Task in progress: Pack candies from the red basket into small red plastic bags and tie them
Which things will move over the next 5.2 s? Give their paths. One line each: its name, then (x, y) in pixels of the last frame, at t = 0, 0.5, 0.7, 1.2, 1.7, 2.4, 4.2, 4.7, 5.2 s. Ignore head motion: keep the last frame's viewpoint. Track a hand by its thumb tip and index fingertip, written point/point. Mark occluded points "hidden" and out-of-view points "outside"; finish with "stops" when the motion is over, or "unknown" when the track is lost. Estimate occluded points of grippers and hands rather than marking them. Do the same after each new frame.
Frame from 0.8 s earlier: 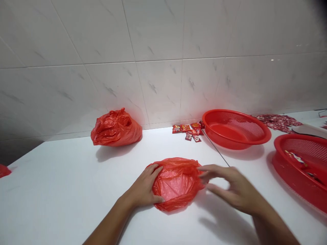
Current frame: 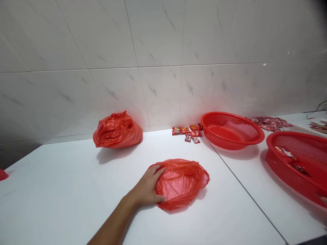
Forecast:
small red plastic bag: (180, 184) (180, 186) (179, 185) (175, 189) (175, 190) (176, 180) hidden (175, 172) (173, 170)
red perforated plastic basket: (241, 141) (220, 132) (214, 129) (169, 143) (168, 137) (179, 129) (157, 149) (225, 109) (317, 143)
handful of wrapped candies: (220, 139) (195, 132) (186, 130) (155, 147) (167, 156) (177, 148) hidden (169, 166) (169, 166)
left hand: (162, 202)/(165, 169) (163, 203)/(166, 169) (164, 203)/(165, 169) (161, 199)/(164, 167) (163, 197)/(166, 167) (159, 175)/(157, 165) unknown

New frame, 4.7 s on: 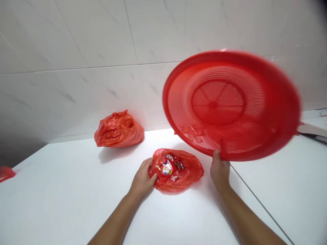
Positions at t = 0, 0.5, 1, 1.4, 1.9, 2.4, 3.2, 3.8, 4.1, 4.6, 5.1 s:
small red plastic bag: (176, 171) (175, 170) (175, 170) (175, 170) (175, 170) (173, 170) (172, 170) (171, 170) (170, 168) (172, 158) (179, 172)
red perforated plastic basket: (230, 105) outside outside outside (295, 154) stops
handful of wrapped candies: (169, 167) (169, 167) (169, 167) (169, 167) (169, 167) (169, 167) (169, 167) (169, 167) (168, 164) (164, 154) (180, 162)
left hand: (155, 172)/(155, 159) (155, 170)/(155, 159) (156, 169)/(155, 159) (156, 169)/(154, 159) (156, 168)/(154, 157) (149, 164)/(150, 155) (150, 163)/(148, 158) (147, 163)/(145, 157) (145, 151)/(144, 146) (143, 126)/(141, 120) (175, 139)/(177, 137)
right hand: (215, 149)/(215, 144) (287, 155)/(284, 151) (290, 163)/(298, 160) (294, 161)/(297, 163) (230, 147)/(231, 152) (197, 162)/(204, 164) (195, 159)/(205, 167) (196, 158)/(205, 167) (196, 149)/(199, 157) (185, 124)/(182, 115) (166, 149)/(176, 153)

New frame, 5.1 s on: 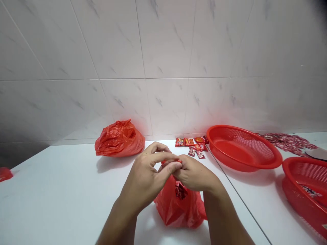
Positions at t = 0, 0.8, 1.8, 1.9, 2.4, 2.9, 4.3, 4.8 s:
small red plastic bag: (179, 201) (180, 192) (172, 188) (172, 186) (169, 174) (179, 186) (173, 202) hidden
left hand: (177, 162)/(179, 159) (181, 180)/(180, 146) (171, 155)/(177, 154) (171, 156)/(174, 157) (145, 161)/(146, 165) (169, 152)/(170, 157) (170, 170)/(174, 180) unknown
right hand: (166, 170)/(176, 176) (174, 157)/(179, 171) (174, 156)/(175, 158) (172, 156)/(176, 158) (190, 161)/(201, 164) (180, 153)/(182, 164) (182, 151)/(184, 162) (191, 154)/(188, 157)

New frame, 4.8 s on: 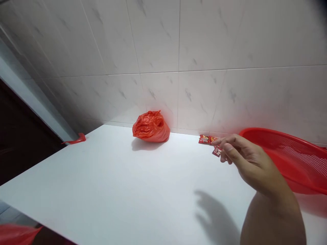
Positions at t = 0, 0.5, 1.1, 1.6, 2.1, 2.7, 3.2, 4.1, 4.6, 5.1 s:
large red bag stuffed with plastic bags: (151, 127) (151, 127) (153, 124) (152, 126) (152, 144) (170, 154) (162, 150) (141, 133) (143, 131) (143, 131)
small red plastic bag: hidden hidden hidden hidden hidden hidden (176, 163) (195, 161) (199, 163) (201, 163)
right hand: (222, 145)/(216, 148) (186, 165)/(188, 171) (185, 161)/(186, 168) (186, 160)/(187, 167) (186, 161)/(187, 167) (178, 175)/(177, 158) (186, 170)/(188, 174) (218, 157)/(216, 158) (218, 155)/(212, 154) (227, 156)/(221, 151)

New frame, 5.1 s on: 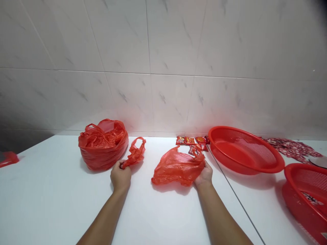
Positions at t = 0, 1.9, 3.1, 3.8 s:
small red plastic bag: (178, 168) (166, 162) (170, 189) (168, 189)
crumpled small red plastic bag: (134, 154) (127, 145) stops
left hand: (128, 167)/(128, 163) (155, 167)/(151, 161) (161, 185)/(162, 186) (161, 197)/(163, 178)
right hand: (201, 157)/(196, 153) (191, 160)/(190, 160) (171, 214)/(171, 170) (171, 206)/(169, 176)

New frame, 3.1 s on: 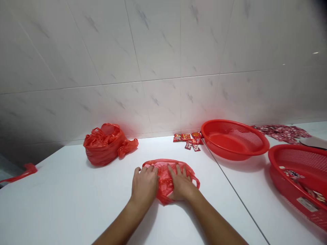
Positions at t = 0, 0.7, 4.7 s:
left hand: (158, 176)/(160, 177) (161, 187)/(161, 171) (156, 190)/(160, 178)
right hand: (171, 201)/(169, 164) (169, 193)/(167, 170) unknown

